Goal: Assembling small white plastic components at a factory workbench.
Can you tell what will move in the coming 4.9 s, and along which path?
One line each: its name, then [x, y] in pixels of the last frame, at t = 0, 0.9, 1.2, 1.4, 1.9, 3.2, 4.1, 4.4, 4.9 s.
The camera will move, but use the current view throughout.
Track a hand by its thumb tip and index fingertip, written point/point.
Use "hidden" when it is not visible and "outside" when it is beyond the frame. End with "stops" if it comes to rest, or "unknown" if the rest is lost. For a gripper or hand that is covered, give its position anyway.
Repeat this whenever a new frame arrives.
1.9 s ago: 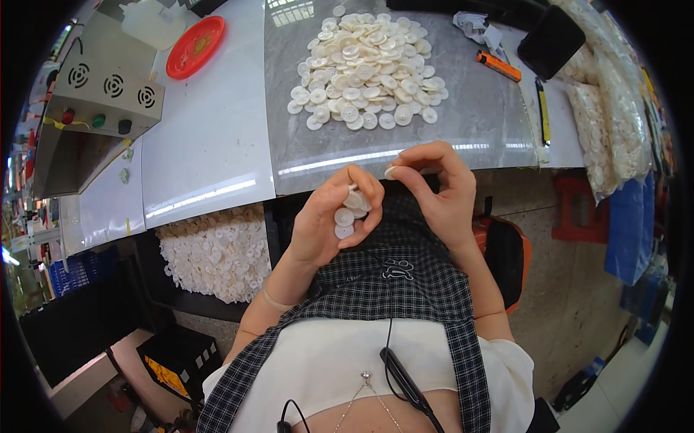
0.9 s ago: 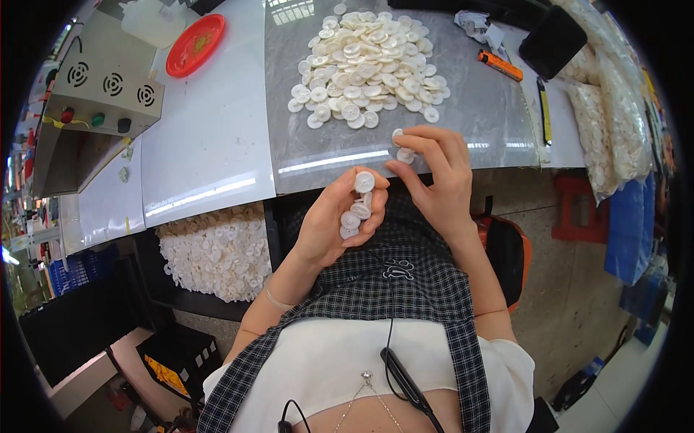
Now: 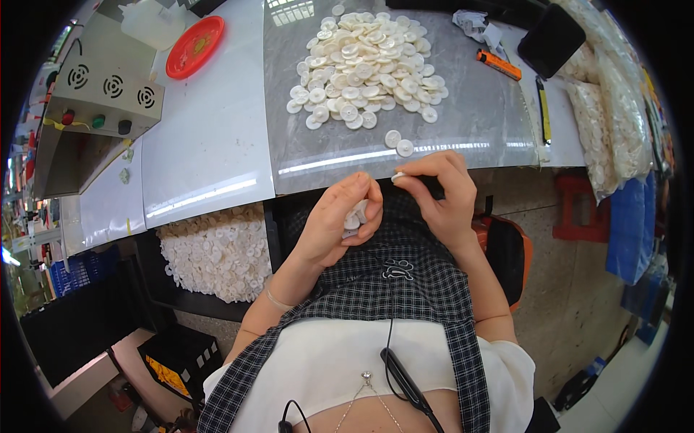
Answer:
handful of white plastic discs: [356, 216] [364, 221] [365, 220] [366, 226] [363, 223] [347, 220] [346, 220] [362, 213] [373, 225]
white plastic disc: [404, 147] [406, 162] [409, 169] [411, 173] [377, 196] hidden hidden hidden hidden
white plastic disc: [393, 139] [393, 139] [393, 139] [393, 139] [380, 157] [365, 189] hidden hidden hidden
white plastic disc: [398, 176] [377, 192] hidden hidden hidden hidden hidden hidden hidden
white plastic disc: [428, 114] [428, 114] [428, 114] [428, 114] [428, 114] [428, 114] [406, 151] [409, 165] [390, 201]
left hand: [359, 176]/[377, 203] [358, 172]/[389, 211] [364, 176]/[387, 215] [373, 183]/[390, 216] [357, 174]/[396, 206] [347, 190]/[377, 183] [342, 182]/[381, 180] [358, 189]/[390, 188] [371, 187]/[404, 210]
right hand: [403, 182]/[409, 174] [407, 179]/[410, 170] [410, 175]/[413, 166] [415, 181]/[420, 170] [395, 167]/[396, 152] [385, 193]/[381, 184] [405, 182]/[406, 171] [417, 162]/[418, 154] [394, 188]/[395, 171]

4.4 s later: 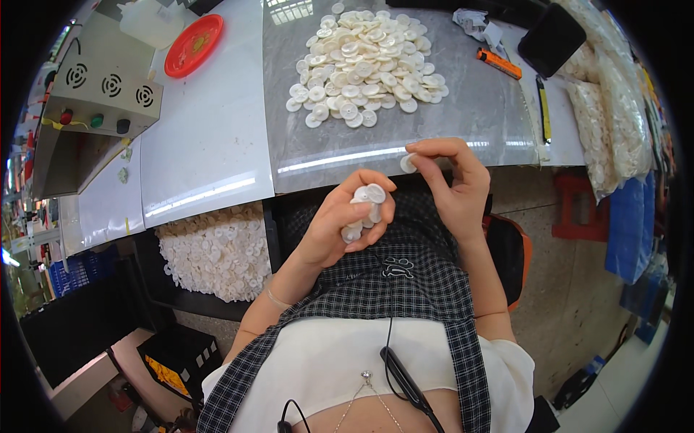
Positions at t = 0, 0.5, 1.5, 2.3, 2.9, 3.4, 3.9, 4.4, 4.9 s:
handful of white plastic discs: [362, 212] [373, 224] [371, 208] [358, 199] [354, 200] hidden hidden hidden hidden
white plastic disc: [409, 163] [391, 200] hidden hidden hidden hidden hidden hidden hidden
white plastic disc: hidden hidden [413, 177] [385, 196] [379, 198] hidden hidden hidden hidden
left hand: [358, 188]/[390, 187] [371, 186]/[404, 209] [376, 206]/[396, 192] [387, 211]/[380, 185] [377, 211]/[376, 187] [225, 279]/[204, 239] [309, 175]/[297, 124] [368, 157]/[380, 112] [342, 141]/[338, 126]
right hand: [417, 161]/[418, 153] [394, 187]/[395, 170] [424, 175]/[413, 161] [403, 159]/[399, 148] [371, 145]/[374, 135] [382, 139]/[381, 131] [365, 142]/[362, 117] [394, 139]/[395, 125] [417, 68]/[420, 62]

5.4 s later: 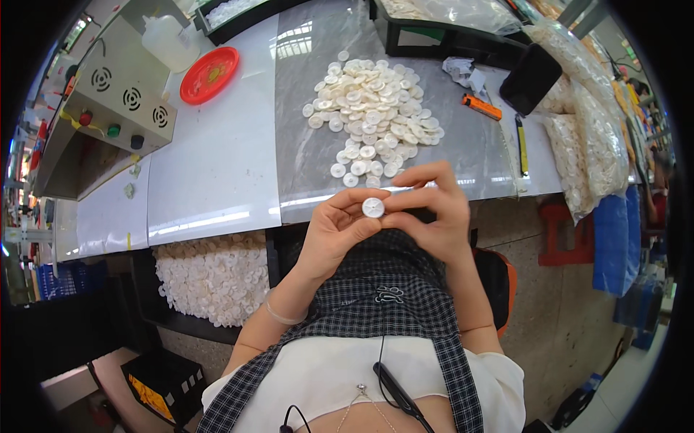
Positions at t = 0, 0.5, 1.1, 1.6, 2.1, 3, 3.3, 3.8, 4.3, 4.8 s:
handful of white plastic discs: hidden hidden [358, 210] [358, 209] [345, 216] [339, 219] [339, 218] stops
white plastic disc: hidden [403, 176] [375, 213] hidden hidden hidden hidden hidden hidden hidden
white plastic disc: hidden hidden [391, 171] [395, 175] [370, 209] hidden hidden hidden hidden hidden
white plastic disc: hidden [373, 182] [373, 182] [373, 182] [373, 182] [368, 183] [376, 187] [365, 207] [362, 205] hidden
left hand: [375, 222]/[382, 191] [373, 232]/[376, 196] [383, 230]/[378, 203] [380, 225]/[368, 195] [385, 225]/[375, 198] [377, 229]/[366, 202] [374, 228]/[363, 200] [377, 222]/[367, 196] [369, 221]/[363, 194] [354, 204]/[350, 188]
right hand: [389, 212]/[395, 198] [407, 181]/[413, 168] [393, 199]/[400, 187] [397, 181]/[402, 172] [384, 201]/[388, 185] [368, 189]/[379, 178] [381, 191]/[389, 186] [383, 192]/[388, 178] [383, 185]/[386, 173] [390, 189]/[399, 168]

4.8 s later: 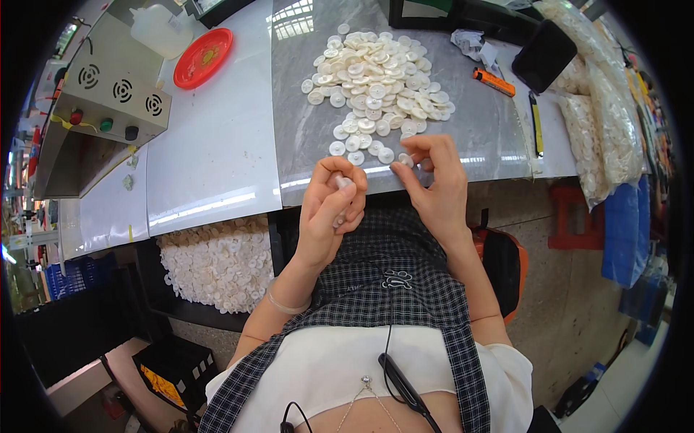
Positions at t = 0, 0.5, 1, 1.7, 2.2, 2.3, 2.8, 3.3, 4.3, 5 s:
handful of white plastic discs: [343, 195] [340, 199] [345, 193] [340, 199] [337, 197] [336, 201] [347, 202] [342, 202] [351, 216] [348, 196]
white plastic disc: [404, 160] [371, 189] [347, 186] hidden hidden hidden hidden hidden hidden hidden
white plastic disc: [386, 155] [386, 155] [388, 160] [370, 184] [364, 180] hidden hidden hidden hidden hidden
white plastic disc: [375, 147] [375, 147] [375, 147] [375, 147] [382, 162] [382, 181] [378, 195] [374, 193] hidden hidden
white plastic disc: hidden hidden hidden [408, 139] [408, 139] [408, 139] [408, 139] [400, 145] [366, 183] hidden
white plastic disc: hidden hidden hidden hidden hidden hidden hidden hidden [385, 143] [380, 191]
left hand: [357, 185]/[353, 168] [384, 205]/[374, 183] [374, 202]/[358, 173] [380, 201]/[371, 173] [369, 195]/[363, 170] [347, 184]/[355, 166] [392, 212]/[380, 184] [389, 211]/[376, 185] [344, 175]/[387, 185] [388, 205]/[378, 181]
right hand: [397, 168]/[407, 145] [385, 182]/[393, 157] [391, 162]/[395, 154] [389, 175]/[390, 155] [388, 187]/[390, 167] [388, 194]/[390, 175] [390, 186]/[400, 171] [397, 153]/[403, 138] [392, 162]/[389, 143] [373, 198]/[386, 177]

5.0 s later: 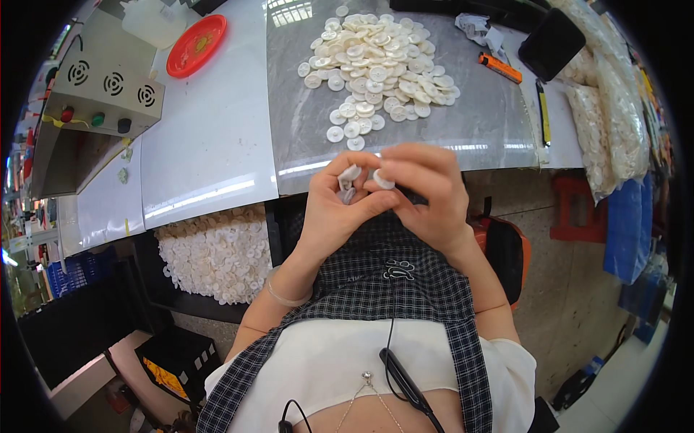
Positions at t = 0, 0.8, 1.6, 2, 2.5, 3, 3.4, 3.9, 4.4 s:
handful of white plastic discs: [348, 184] [323, 179] [333, 187] [330, 182] [335, 182] [343, 184] [324, 181] [295, 183] [337, 209]
white plastic disc: [383, 179] [324, 152] hidden hidden hidden hidden hidden hidden hidden
white plastic disc: [356, 143] [365, 168] [362, 178] [353, 170] [356, 171] hidden hidden hidden hidden
white plastic disc: hidden hidden hidden hidden [381, 171] [369, 174] [327, 154] hidden hidden
white plastic disc: hidden hidden hidden [357, 124] [357, 124] [357, 124] [355, 139] [352, 158] [349, 180]
left hand: [391, 193]/[380, 168] [327, 159]/[336, 159] [381, 197]/[368, 167] [370, 190]/[363, 161] [374, 185]/[361, 154] [380, 193]/[372, 164] [338, 170]/[337, 140] [304, 159]/[314, 155] [323, 169]/[368, 174]
right hand: [375, 185]/[390, 163] [379, 188]/[375, 170] [378, 156]/[367, 133] [378, 173]/[374, 159] [389, 168]/[394, 155] [391, 147]/[391, 126] [373, 167]/[368, 141] [355, 160]/[354, 148] [355, 202]/[385, 139]

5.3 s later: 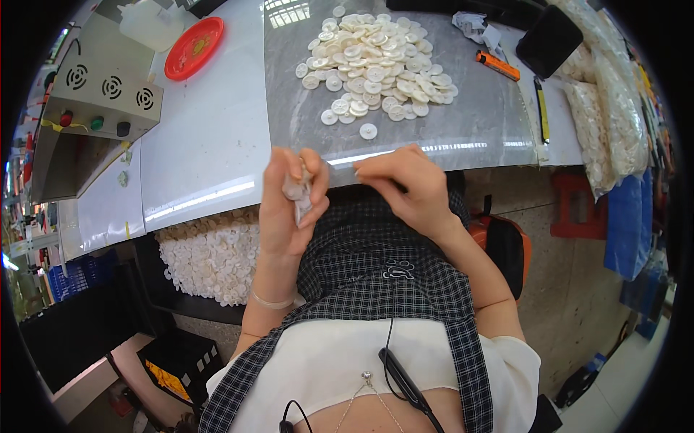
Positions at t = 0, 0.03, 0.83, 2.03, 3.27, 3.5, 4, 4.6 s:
handful of white plastic discs: [298, 195] [303, 199] [342, 205] [350, 202] [125, 248] hidden hidden hidden
white plastic disc: [368, 131] [368, 131] [366, 150] [359, 173] hidden hidden hidden hidden
left hand: [269, 152]/[303, 146] [278, 155]/[312, 152] [330, 158]/[366, 180] [334, 162]/[379, 184] [97, 259]/[107, 226] [113, 231]/[106, 225] [334, 140]/[324, 103] [340, 145]/[329, 118]
right hand: [365, 186]/[364, 169] [367, 182]/[369, 165] [380, 175]/[375, 157] [403, 138]/[403, 121] [395, 140]/[394, 135] [397, 141]/[394, 134] [398, 130]/[407, 94] [395, 110]/[389, 97]

